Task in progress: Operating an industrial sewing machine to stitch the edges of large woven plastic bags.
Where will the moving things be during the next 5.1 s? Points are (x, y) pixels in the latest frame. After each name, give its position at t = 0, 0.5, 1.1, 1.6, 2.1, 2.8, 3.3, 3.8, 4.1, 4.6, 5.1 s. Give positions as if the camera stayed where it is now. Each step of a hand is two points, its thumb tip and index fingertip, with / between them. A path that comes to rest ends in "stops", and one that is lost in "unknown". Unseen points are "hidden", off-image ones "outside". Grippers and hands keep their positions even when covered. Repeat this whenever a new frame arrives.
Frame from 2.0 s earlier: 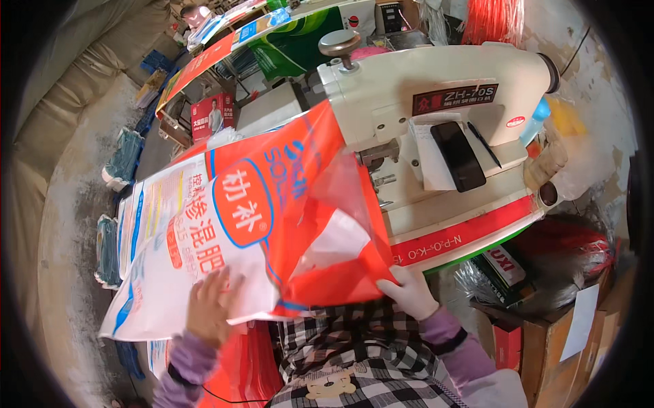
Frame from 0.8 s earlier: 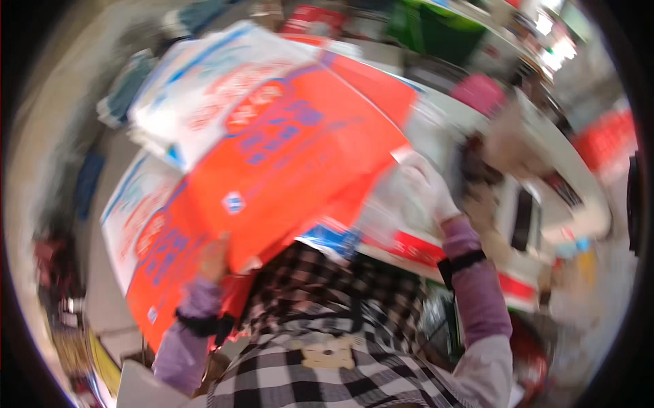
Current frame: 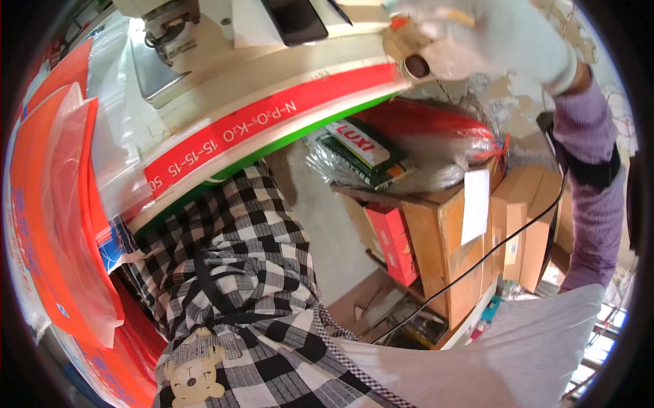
orange and white woven fertilizer bag: (36, 214) (36, 214) (36, 214) (36, 214) (36, 214) (27, 210) (22, 213) (105, 385) (102, 362) (81, 393) (81, 393)
orange and white woven fertilizer bag: (63, 73) (63, 73) (63, 73) (63, 73) (63, 73) (63, 73) (63, 73) (63, 73) (63, 73) (27, 191) (27, 182)
left hand: (183, 328)/(184, 323) (194, 328)/(190, 318) (150, 384)/(132, 361) (387, 248)/(366, 272) (355, 118)/(357, 137) (128, 309)/(119, 290) (90, 301)/(80, 306) outside (196, 369)/(188, 375) (121, 172)/(113, 171) (112, 177)/(109, 168)

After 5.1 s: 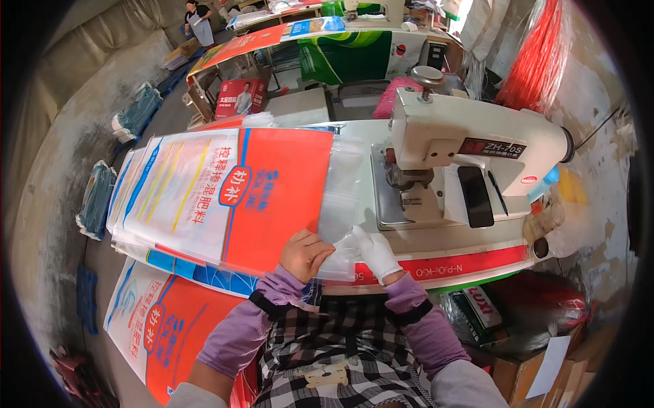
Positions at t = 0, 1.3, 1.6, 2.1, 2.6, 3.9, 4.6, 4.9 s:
orange and white woven fertilizer bag: (230, 189) (228, 189) (233, 187) (211, 216) (210, 227) (187, 252) (300, 204) (299, 214)
left hand: (328, 252)/(330, 246) (304, 245)/(303, 229) (288, 241)/(292, 247) (228, 304)/(219, 308) (207, 318)/(202, 317) (156, 149)/(159, 139) (366, 175)/(379, 177) (358, 179)/(370, 181)
right hand: (358, 230)/(353, 240) (299, 249)/(303, 248) (298, 269)/(288, 257) (275, 262)/(281, 263) (338, 212)/(345, 200) (255, 311)/(249, 286) (398, 311)/(401, 292) (393, 322)/(397, 309)

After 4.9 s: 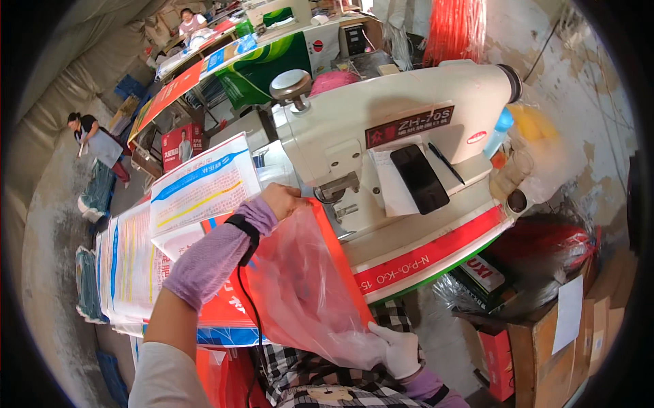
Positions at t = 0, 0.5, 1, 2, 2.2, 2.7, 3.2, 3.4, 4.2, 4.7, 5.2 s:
orange and white woven fertilizer bag: (245, 255) (230, 203) (217, 252) (252, 228) (227, 227) (235, 236) (236, 237) (214, 243) (200, 274) (219, 276) (205, 194)
left hand: (294, 199)/(307, 197) (262, 258)/(268, 240) (303, 330)/(313, 329) (280, 349)/(281, 345) (340, 330)/(337, 329) (334, 319)/(331, 316) (227, 298)/(233, 246) (106, 242)/(104, 225) (309, 229)/(303, 208) (326, 372)/(342, 337) (181, 282)/(184, 263)
right hand: (373, 330)/(373, 317) (347, 258)/(343, 246) (322, 286)/(308, 280) (340, 263)/(337, 236) (334, 233)/(337, 206) (334, 298)/(348, 260) (334, 256)/(338, 242) (324, 290)/(331, 278) (330, 345)/(344, 348) (359, 324)/(365, 327) (287, 281)/(285, 277)

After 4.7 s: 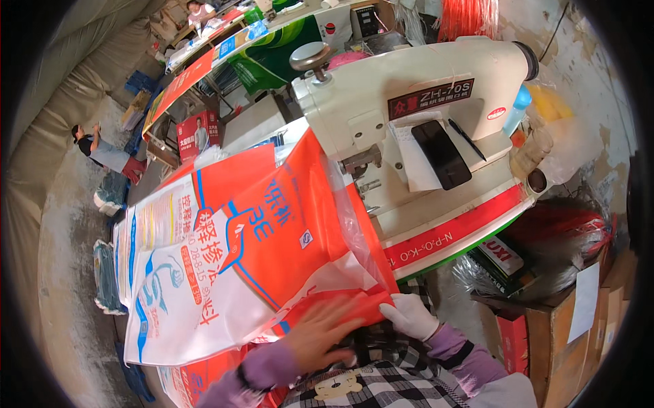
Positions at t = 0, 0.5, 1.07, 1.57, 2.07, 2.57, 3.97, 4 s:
orange and white woven fertilizer bag: (240, 255) (222, 178) (172, 290) (136, 379) (177, 384) (165, 376) stops
orange and white woven fertilizer bag: (189, 199) (189, 199) (189, 199) (189, 199) (189, 199) (189, 199) (180, 241) (183, 243)
left hand: (348, 354)/(364, 318) (201, 269)/(204, 249) (257, 356)/(254, 359) outside outside (254, 383)/(227, 369) (268, 261)/(270, 263) (267, 266)/(270, 267)
right hand: (381, 305)/(387, 309) (309, 262)/(307, 257) (296, 219)/(289, 202) (179, 300)/(172, 298) (267, 328)/(255, 320) (310, 354)/(308, 350) (306, 257)/(315, 251) (306, 258)/(316, 247)

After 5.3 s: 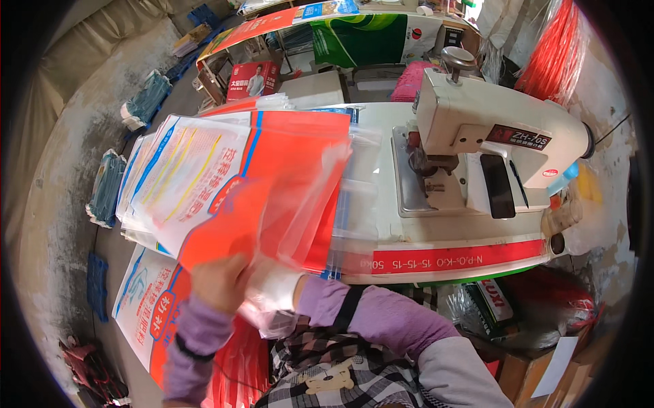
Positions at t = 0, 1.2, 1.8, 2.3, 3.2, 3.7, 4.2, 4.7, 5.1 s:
orange and white woven fertilizer bag: (225, 199) (204, 238) (291, 203) (324, 214) (304, 187) (310, 190) (322, 161) (308, 166) (306, 169)
left hand: (251, 270)/(239, 273) (184, 334)/(184, 326) (363, 134)/(376, 134) (385, 169)/(398, 172) (358, 287)/(360, 300) (360, 332)/(357, 325) (400, 322)/(404, 313) (384, 323)/(382, 308) (376, 317)/(373, 300)
right hand: (249, 286)/(249, 280) (285, 221)/(283, 203) (426, 282)/(421, 270) (416, 320)/(416, 314) (391, 252)/(380, 244) (386, 279)/(392, 256) (401, 217)/(412, 192) (393, 250)/(404, 221) (409, 266)/(399, 257)

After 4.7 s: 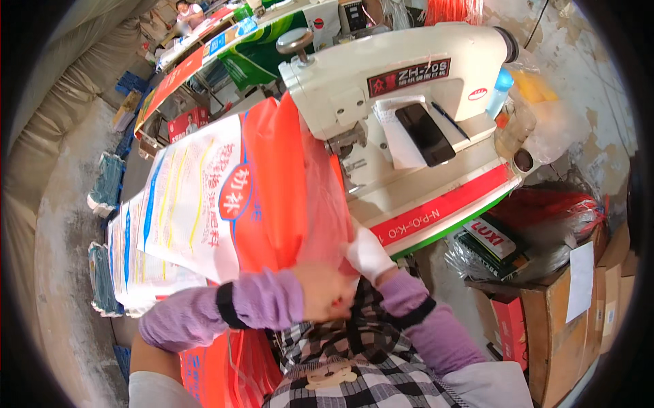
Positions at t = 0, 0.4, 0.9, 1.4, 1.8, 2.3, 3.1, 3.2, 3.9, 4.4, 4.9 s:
orange and white woven fertilizer bag: (240, 194) (237, 199) (238, 201) (232, 197) (233, 201) (242, 197) (249, 185) (236, 197) (190, 195) (215, 223) (222, 222)
left hand: (348, 312)/(343, 298) (340, 309)/(333, 293) (310, 283)/(305, 277) (289, 268)/(294, 265) (317, 280)/(316, 277) (334, 288)/(331, 279) (297, 280)/(289, 274) (318, 309)/(311, 303) (92, 190)/(93, 182) (378, 248)/(393, 224) (331, 200)/(332, 173)
right hand: (341, 239)/(343, 208) (358, 250)/(349, 244) (345, 248)/(339, 230) (304, 258)/(319, 218) (329, 260)/(327, 240) (328, 289)/(323, 284) (344, 213)/(344, 178) (338, 205)/(338, 172) (328, 243)/(327, 230) (328, 319)/(321, 305) (342, 307)/(352, 312)

